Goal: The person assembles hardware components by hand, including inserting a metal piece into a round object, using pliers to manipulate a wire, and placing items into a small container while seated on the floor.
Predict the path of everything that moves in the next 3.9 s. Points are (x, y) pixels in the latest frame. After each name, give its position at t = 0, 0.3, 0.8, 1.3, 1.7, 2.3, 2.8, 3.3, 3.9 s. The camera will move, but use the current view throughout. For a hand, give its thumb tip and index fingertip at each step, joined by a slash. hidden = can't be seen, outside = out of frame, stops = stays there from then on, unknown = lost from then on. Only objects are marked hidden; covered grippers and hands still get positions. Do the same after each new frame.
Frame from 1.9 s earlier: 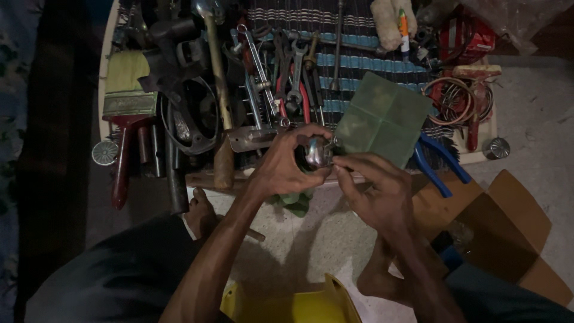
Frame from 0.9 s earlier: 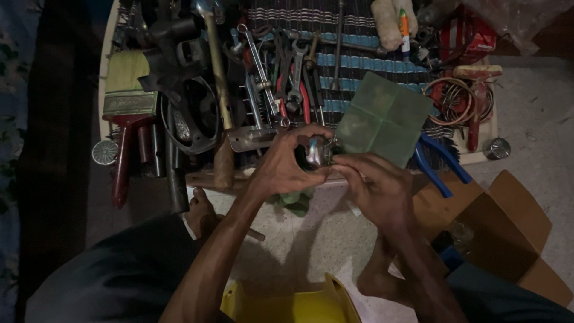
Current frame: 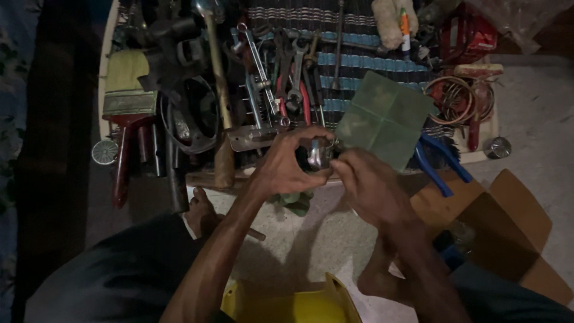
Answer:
left hand: (326, 174)/(332, 138) (327, 173)/(332, 138) (326, 174)/(330, 138) (328, 173)/(330, 138) (326, 173)/(327, 139) (325, 171)/(321, 134) (319, 154)/(321, 134) stops
right hand: (337, 164)/(340, 163) (338, 167)/(342, 162) (338, 168)/(338, 157) (340, 169)/(334, 155) (345, 163)/(343, 151) (350, 157)/(343, 151) (340, 161)/(335, 148) (335, 162)/(334, 151) (335, 162)/(333, 150)

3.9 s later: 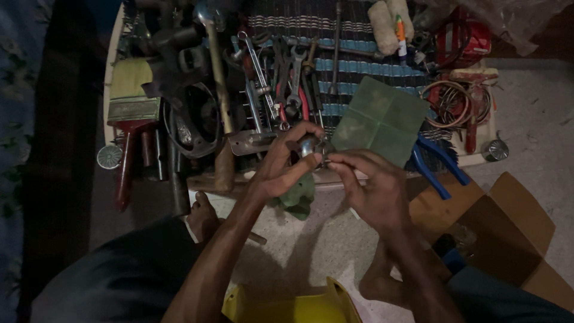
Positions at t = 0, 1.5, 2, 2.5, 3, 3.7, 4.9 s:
right hand: (335, 164)/(333, 153) (329, 163)/(337, 171) (333, 163)/(338, 171) (335, 159)/(336, 172) (333, 163)/(338, 169) (329, 166)/(332, 175) (337, 168)/(341, 159)

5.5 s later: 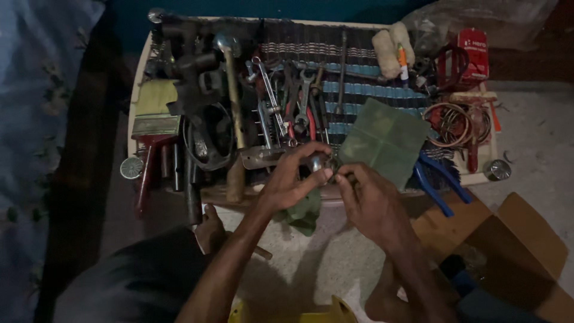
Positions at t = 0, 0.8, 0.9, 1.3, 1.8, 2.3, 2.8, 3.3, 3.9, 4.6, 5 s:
round chrome bell: (321, 164) (304, 75) (288, 46) (272, 39) stops
green plastic compartment box: (383, 143) (383, 143) (383, 143) (383, 143) (383, 143) (384, 144) (391, 146) (378, 276) (335, 252) (371, 275) (371, 275)
green cloth: (303, 214) (303, 214) (303, 214) (303, 214) (331, 239) (360, 235) (370, 241) (476, 249) (460, 251) (457, 231) (471, 241)
blue-handled pliers: (436, 179) (436, 179) (436, 179) (436, 179) (436, 179) (436, 179) (436, 179) (436, 179) (436, 179) (428, 174) (498, 266)
left hand: (331, 172)/(329, 155) (330, 163)/(325, 142) (330, 163)/(329, 159) (320, 158)/(319, 159) (410, 199)/(401, 173) (396, 187)/(405, 149) (400, 190)/(395, 128) (353, 315)/(389, 275) (336, 264)/(349, 248) (439, 198)/(431, 213) (485, 297)/(444, 304)
right hand: (340, 180)/(344, 171) (311, 75)/(314, 77) (289, 48)/(293, 49) (284, 84)/(285, 68) (352, 241)/(347, 231) (387, 264)/(386, 263) (421, 272)/(415, 263) (534, 261)/(522, 248) (506, 260)/(498, 247) (540, 248)/(509, 227) (488, 250)/(485, 233)

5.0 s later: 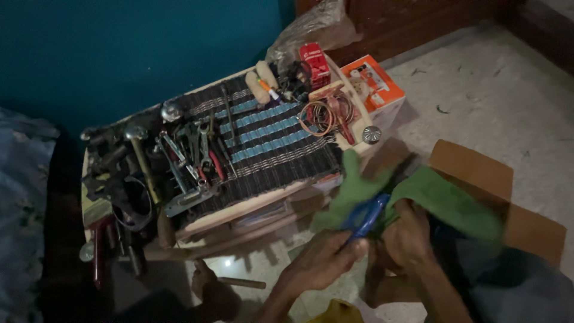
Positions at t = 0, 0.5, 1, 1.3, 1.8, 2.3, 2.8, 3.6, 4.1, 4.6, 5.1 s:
green cloth: (413, 196) (398, 204) (396, 207) (400, 206) (364, 195) (363, 163) (321, 132) (303, 144) (315, 148) (287, 149) (302, 138)
blue-handled pliers: (372, 208) (354, 215) (360, 226) (352, 228) (349, 229) (323, 190) (286, 176) (273, 190) (237, 194) (232, 194) (221, 182)
left hand: (362, 237)/(350, 258) (345, 219)/(341, 233) (352, 252)/(362, 236) (339, 251)/(355, 250) (355, 262)/(350, 254) (327, 227)/(322, 207) (303, 202)/(291, 192) (256, 196)/(253, 171) (244, 207)/(248, 188) (235, 199)/(234, 179) (250, 201)/(253, 189)
right hand: (402, 198)/(396, 185) (392, 199)/(382, 189) (398, 203)/(395, 190) (398, 197)/(393, 183) (383, 190)/(367, 183) (349, 156)/(345, 155) (318, 132)/(315, 125) (299, 144)/(294, 141) (318, 138)/(304, 133) (284, 151)/(282, 141) (315, 130)/(301, 119)

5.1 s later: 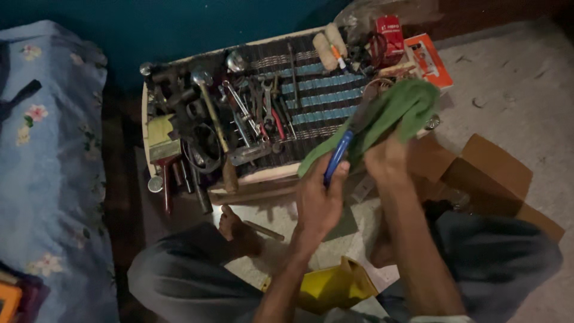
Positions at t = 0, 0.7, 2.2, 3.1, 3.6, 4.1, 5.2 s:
green cloth: (390, 115) (370, 123) (336, 141) (336, 140) (336, 141) (340, 143) (339, 151)
blue-handled pliers: (343, 146) (329, 141) hidden (254, 112) stops
red-handled pliers: (272, 119) (272, 119) (272, 119) (277, 113) (270, 85) (290, 35) (347, 106)
silver open-end wrench: (267, 103) (267, 103) (267, 103) (267, 103) (267, 103) (267, 103) (297, 156)
left hand: (346, 164)/(341, 154) (335, 164)/(324, 155) (266, 93)/(251, 76) (266, 71)/(260, 65) (263, 48)/(251, 30) outside (289, 162)/(301, 146)
right hand: (404, 109)/(389, 96) (383, 105)/(374, 93) (342, 123)/(345, 121) (341, 126)/(344, 123) (341, 125)/(343, 123) (354, 124)/(354, 126) (338, 117)/(344, 117)

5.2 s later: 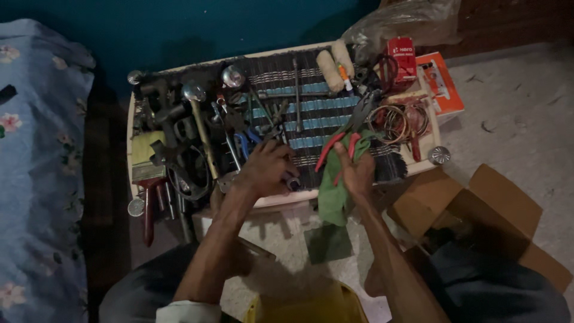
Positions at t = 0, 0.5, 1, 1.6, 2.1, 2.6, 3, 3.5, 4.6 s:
green cloth: (337, 182) (337, 183) (337, 182) (339, 172) (357, 163) (315, 150) (351, 163) (356, 184) (363, 159)
red-handled pliers: (348, 135) (347, 135) (349, 138) (315, 142) (321, 149) (311, 183) (326, 151) (329, 141) (333, 140)
silver open-end wrench: (291, 182) (302, 169) (289, 150) (273, 129) stops
left hand: (281, 193)/(295, 175) (299, 172)/(299, 166) (265, 123)/(260, 119) (321, 128)/(322, 126) (323, 145)/(319, 126) (317, 152)/(321, 145) (333, 166)/(316, 123) (348, 152)/(327, 122) (349, 157)/(344, 149)
right hand: (338, 146)/(344, 144) (338, 143)/(343, 148) (339, 146)/(345, 146) (344, 151)/(344, 145) (381, 120)/(372, 121) (329, 166)/(331, 143) (363, 159)/(367, 133) (364, 196)/(362, 188) (432, 219)/(429, 223)

